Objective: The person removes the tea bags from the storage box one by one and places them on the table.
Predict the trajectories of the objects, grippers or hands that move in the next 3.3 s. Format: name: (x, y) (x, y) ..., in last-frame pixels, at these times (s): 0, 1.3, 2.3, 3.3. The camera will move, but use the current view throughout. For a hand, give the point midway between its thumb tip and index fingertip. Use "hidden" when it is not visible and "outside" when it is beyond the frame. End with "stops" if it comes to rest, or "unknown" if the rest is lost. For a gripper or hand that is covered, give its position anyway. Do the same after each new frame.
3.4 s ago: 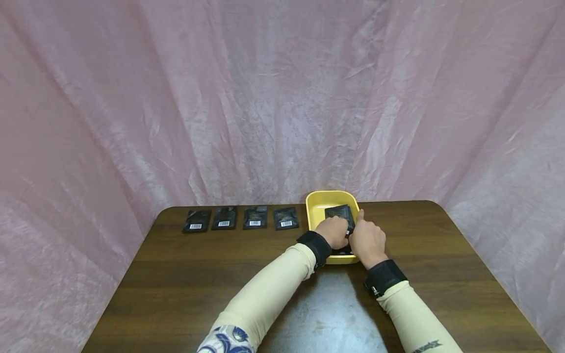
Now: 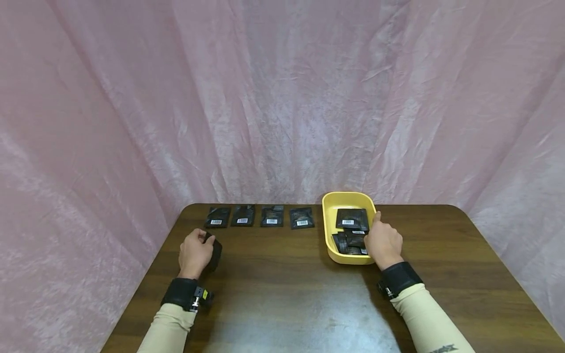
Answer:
black tea bag sachet: (215, 253) (218, 251) (215, 243) (206, 242)
left hand: (209, 236) (213, 245) (217, 246) (244, 237)

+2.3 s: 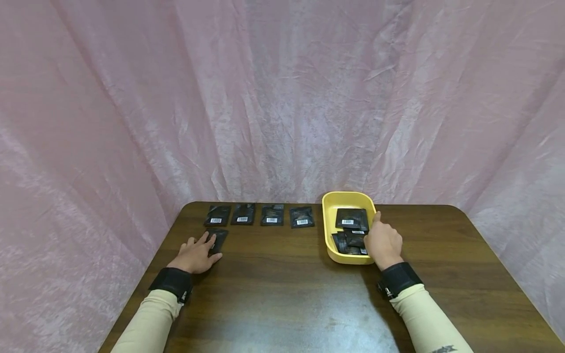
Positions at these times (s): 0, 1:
left hand: (217, 244) (244, 236)

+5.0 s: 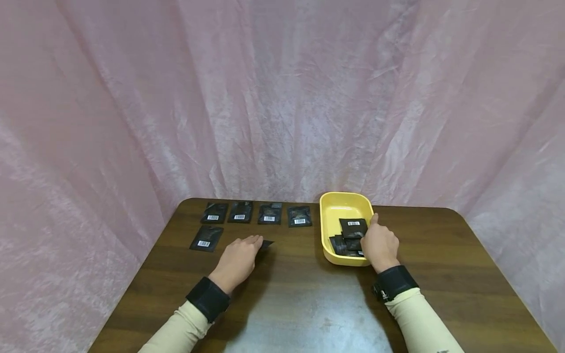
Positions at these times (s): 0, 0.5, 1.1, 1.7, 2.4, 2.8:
black tea bag sachet: (264, 245) (242, 249) (238, 246) (235, 239) (235, 240) (225, 234)
left hand: (256, 244) (239, 252) (238, 250) (237, 243) (234, 241) (251, 235)

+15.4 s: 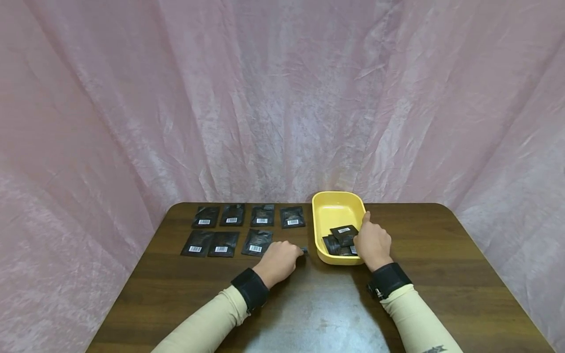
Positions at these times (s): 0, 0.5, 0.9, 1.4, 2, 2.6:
left hand: (295, 254) (291, 256) (298, 253) (298, 254) (300, 255) (311, 239)

